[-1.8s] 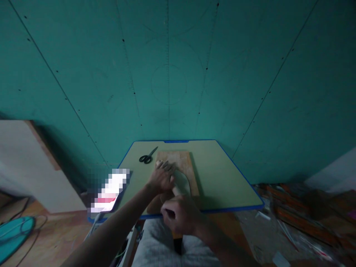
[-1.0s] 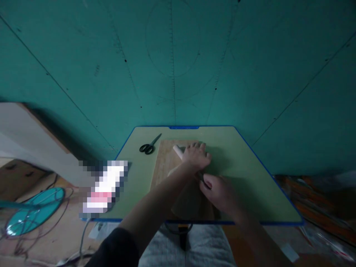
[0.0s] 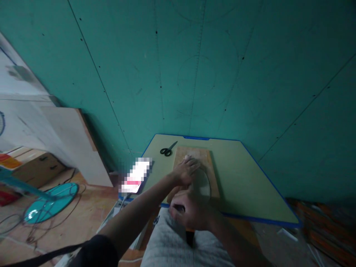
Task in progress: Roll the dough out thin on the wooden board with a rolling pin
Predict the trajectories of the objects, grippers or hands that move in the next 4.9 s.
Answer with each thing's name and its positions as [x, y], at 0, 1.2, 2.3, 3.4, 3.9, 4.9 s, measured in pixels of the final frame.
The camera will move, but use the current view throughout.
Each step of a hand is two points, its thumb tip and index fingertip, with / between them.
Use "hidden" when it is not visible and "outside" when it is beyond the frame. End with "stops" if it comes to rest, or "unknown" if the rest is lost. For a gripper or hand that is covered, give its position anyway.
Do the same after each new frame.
wooden rolling pin: [189, 182] [205, 188] [191, 183] [208, 190] stops
left hand: [193, 174]/[199, 165] [224, 179]/[218, 168] [199, 170]/[200, 162] [219, 171]/[219, 168] [216, 177]/[223, 172] [210, 179]/[210, 172]

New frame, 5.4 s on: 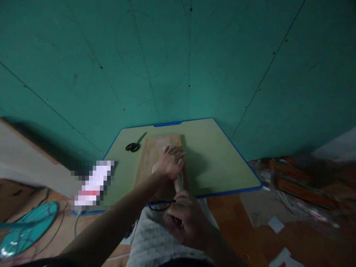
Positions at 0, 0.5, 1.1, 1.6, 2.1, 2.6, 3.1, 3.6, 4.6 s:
wooden rolling pin: [176, 178] [183, 171] [165, 177] [176, 172] [174, 172] [168, 182] [168, 166] [154, 162] [122, 166]
left hand: [181, 157]/[185, 154] [192, 148]/[191, 151] [166, 165]/[170, 153] [182, 158]/[186, 153] [177, 166]/[178, 160] [157, 185]/[159, 171] [161, 165]/[158, 155] [140, 175]/[142, 173] [120, 180]/[129, 181]
right hand: [163, 215]/[170, 227] [190, 197]/[186, 207] [150, 213]/[155, 220] [180, 198]/[167, 199] [189, 189]/[183, 177] [189, 172]/[187, 166] [183, 152]/[182, 149] [185, 167]/[188, 155] [172, 196]/[163, 188]

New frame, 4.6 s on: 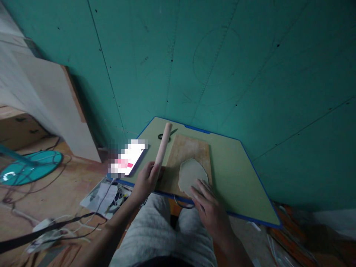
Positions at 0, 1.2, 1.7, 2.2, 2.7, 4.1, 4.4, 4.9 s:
wooden rolling pin: [161, 152] [195, 188] [188, 185] [177, 180] [174, 176] [180, 159] [181, 164] [182, 160]
left hand: [160, 165]/[160, 168] [189, 221]/[198, 203] [186, 236]/[196, 229] [164, 222]/[177, 217] [160, 180]/[166, 174] [176, 148]/[171, 146] [176, 156]/[170, 155] [176, 153]/[171, 151]
right hand: [195, 198]/[188, 188] [195, 162]/[190, 157] [180, 158]/[175, 155] [169, 154]/[169, 147] [192, 176]/[191, 164] [188, 153]/[189, 145] [189, 165]/[190, 154] [188, 159]/[191, 151]

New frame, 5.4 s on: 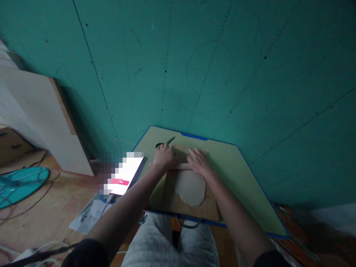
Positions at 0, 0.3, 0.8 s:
left hand: [175, 153]/[171, 151] [173, 151]/[171, 149] [174, 161]/[169, 157]
right hand: [188, 156]/[188, 149] [187, 152]/[186, 147] [187, 164]/[188, 156]

